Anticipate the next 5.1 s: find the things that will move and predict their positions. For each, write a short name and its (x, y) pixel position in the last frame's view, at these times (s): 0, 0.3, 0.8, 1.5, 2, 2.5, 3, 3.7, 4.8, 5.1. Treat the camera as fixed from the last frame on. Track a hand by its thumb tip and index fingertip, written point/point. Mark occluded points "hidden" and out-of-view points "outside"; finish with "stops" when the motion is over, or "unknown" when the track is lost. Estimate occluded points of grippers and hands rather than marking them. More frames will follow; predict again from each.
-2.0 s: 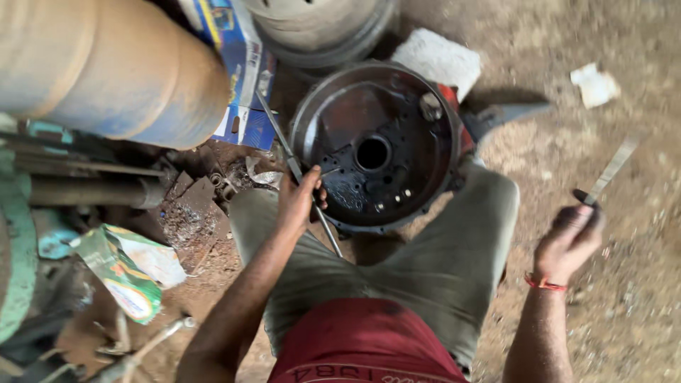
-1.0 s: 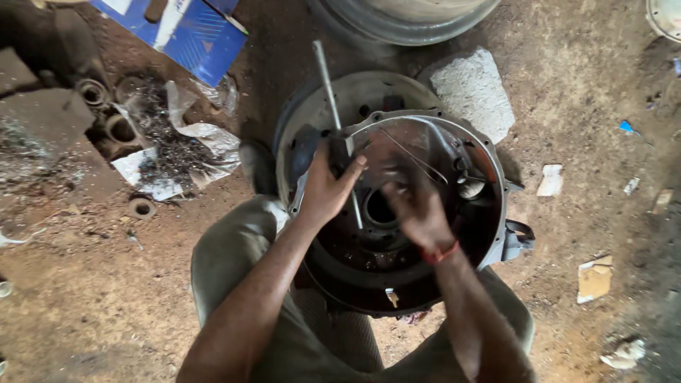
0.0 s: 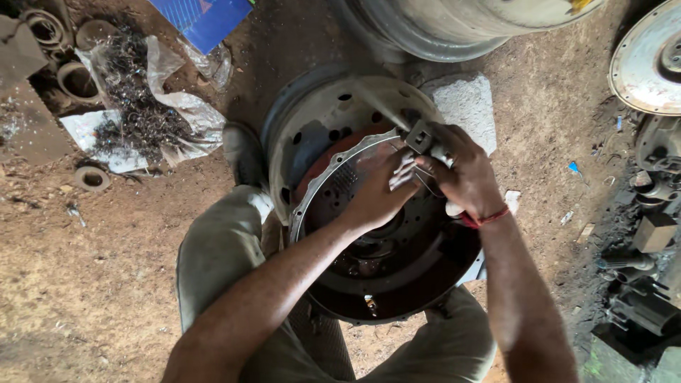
metal tap wrench with tap: (422, 138) (414, 138) (433, 124) (428, 138) (429, 140) (427, 126) (409, 125) (427, 126) (420, 145) (428, 140)
left hand: (419, 183)/(421, 147) (415, 184)/(423, 164) (412, 185)/(413, 182) (412, 179)/(402, 187) (401, 140)/(394, 112) (428, 184)/(433, 166) (390, 154)/(384, 158) (404, 154)/(398, 150) (360, 95)/(354, 86) (351, 91)/(344, 83)
right hand: (417, 157)/(425, 126) (426, 153)/(418, 122) (417, 148)/(424, 114) (421, 160)/(431, 120) (414, 134)/(432, 142) (403, 126)/(425, 127) (417, 137)/(417, 101) (413, 135)/(440, 121) (430, 118)/(430, 114) (393, 186)/(390, 155)

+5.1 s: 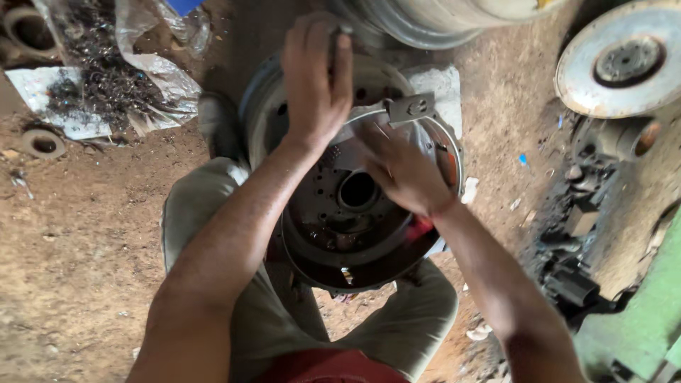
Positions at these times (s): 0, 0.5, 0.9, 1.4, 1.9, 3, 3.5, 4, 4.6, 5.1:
metal tap wrench with tap: (411, 107) (405, 107) (407, 103) (400, 101) (416, 106) (406, 105) (413, 102) (398, 110) (397, 104) (397, 102)
left hand: (343, 42)/(337, 33) (359, 53)/(357, 55) (361, 56)/(359, 51) (354, 48)/(358, 43) (345, 41)/(353, 32) (381, 85)/(376, 83) (314, 8)/(310, 2) (319, 19)/(316, 22) (319, 15)/(319, 18) (345, 39)/(339, 40)
right hand: (375, 153)/(373, 123) (387, 106)/(393, 90) (389, 107)/(393, 98) (402, 118)/(407, 118) (366, 157)/(370, 138) (441, 87)/(431, 58) (333, 142)/(331, 123) (414, 113)/(417, 115) (376, 82)/(381, 79) (409, 67)/(400, 33)

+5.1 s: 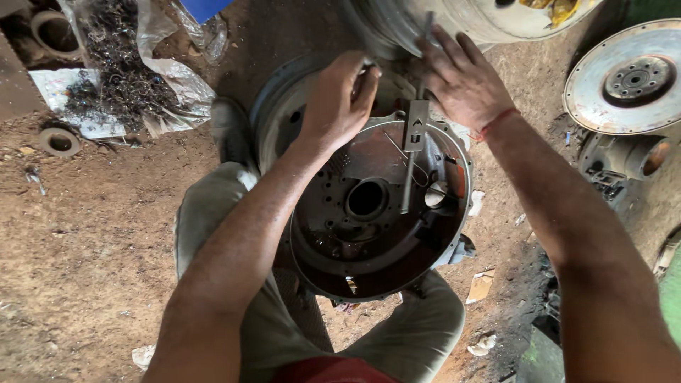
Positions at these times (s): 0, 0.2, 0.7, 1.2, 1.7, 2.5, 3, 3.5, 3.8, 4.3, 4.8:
metal tap wrench with tap: (416, 126) (417, 134) (440, 144) (406, 134) (421, 138) (405, 150) (406, 132) (396, 140) (425, 158) (409, 143) (396, 150)
left hand: (374, 69)/(368, 70) (367, 64)/(366, 65) (406, 82)/(404, 80) (388, 165)/(377, 174) (401, 143)/(384, 139) (466, 102)/(483, 89) (384, 112)/(364, 111) unknown
right hand: (428, 94)/(421, 63) (441, 128)/(461, 118) (395, 163)/(383, 163) (432, 114)/(446, 100) (442, 142)/(458, 143) (384, 177)/(364, 196) (436, 141)/(457, 124) (375, 175)/(356, 188) (425, 174)/(436, 168) (410, 177)/(410, 188) (352, 178)/(342, 184)

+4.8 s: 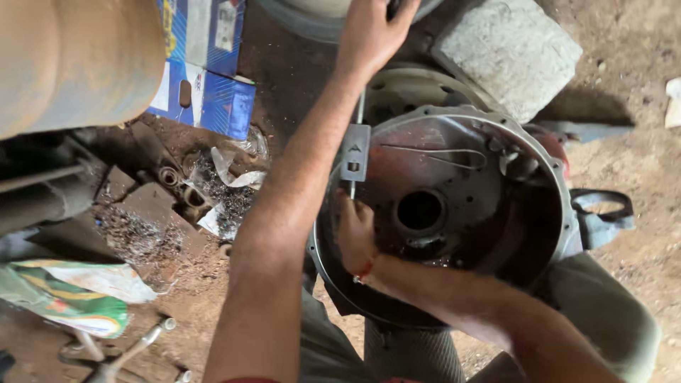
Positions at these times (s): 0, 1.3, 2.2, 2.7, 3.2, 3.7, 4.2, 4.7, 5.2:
metal tap wrench with tap: (355, 152) (338, 147) (339, 143) (340, 141) (350, 135) (372, 129) (379, 142) (376, 86) (371, 104)
left hand: outside (324, 182)/(311, 189) (295, 152)/(286, 173) (295, 147)/(287, 161) (305, 138)/(297, 150) (339, 161)/(338, 169) (391, 181)/(403, 184) (334, 111)/(311, 71) (296, 115)/(286, 107)
right hand: (347, 197)/(340, 209) (374, 114)/(381, 94) (369, 131)/(394, 111) (367, 127)/(403, 113) (379, 118)/(418, 102) (418, 56)/(410, 71) (297, 182)/(320, 159) (407, 182)/(424, 175) (424, 57)/(418, 75)

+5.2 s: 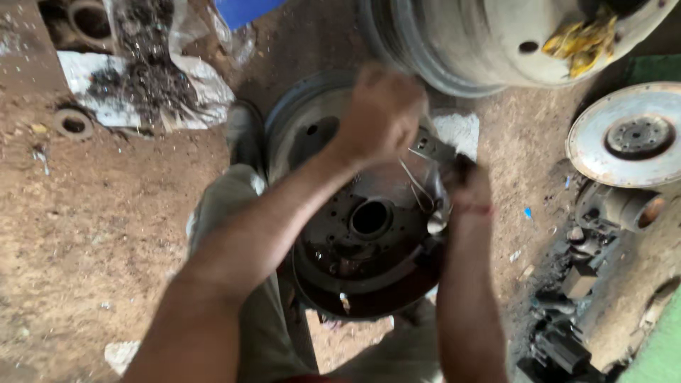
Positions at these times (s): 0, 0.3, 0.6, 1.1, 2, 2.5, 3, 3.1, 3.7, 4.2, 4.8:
metal tap wrench with tap: (428, 146) (435, 143) (421, 138) (438, 150) (430, 159) (433, 148) (433, 154) (430, 158) (431, 160) (432, 153) (453, 167)
left hand: (414, 109)/(418, 96) (345, 31)/(354, 27) (339, 40)/(342, 40) (302, 12)/(316, 16) (320, 24)/(330, 28) (306, 21)/(321, 24) (311, 26)/(326, 33) (315, 29)/(328, 36) (323, 28)/(332, 36) (333, 26)/(342, 34) (330, 27)/(343, 35)
right hand: (455, 146)/(441, 150) (370, 145)/(387, 146) (429, 195)/(420, 188) (366, 182)/(367, 178) (430, 144)/(426, 127) (435, 181)/(426, 169) (447, 186)/(432, 164) (450, 170)/(444, 147) (447, 171)/(451, 164) (446, 190)/(427, 172) (460, 182)/(423, 157)

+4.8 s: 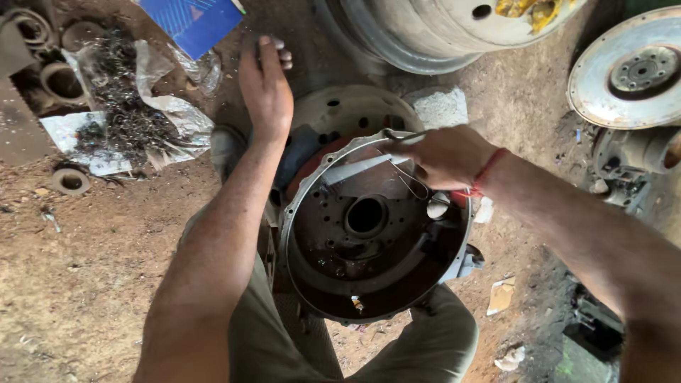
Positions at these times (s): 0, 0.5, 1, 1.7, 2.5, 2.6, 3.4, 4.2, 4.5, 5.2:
metal tap wrench with tap: (424, 147) (402, 146) (463, 164) (387, 147) (376, 175) (398, 173) outside outside outside outside
thin metal pick with loop handle: (409, 178) (409, 178) (409, 178) (409, 178) (422, 208) (436, 224) outside outside outside outside
left hand: (266, 41)/(281, 44) (290, 49)/(292, 56) (313, 59)/(313, 70) (401, 148)/(403, 147) (387, 143)/(396, 154) (409, 151)/(415, 159) outside outside outside outside
right hand: (434, 159)/(393, 143) (392, 151)/(382, 131) (434, 172)/(455, 163) (440, 193)/(445, 183) (420, 219)/(424, 210) (440, 238)/(437, 232) outside outside outside outside

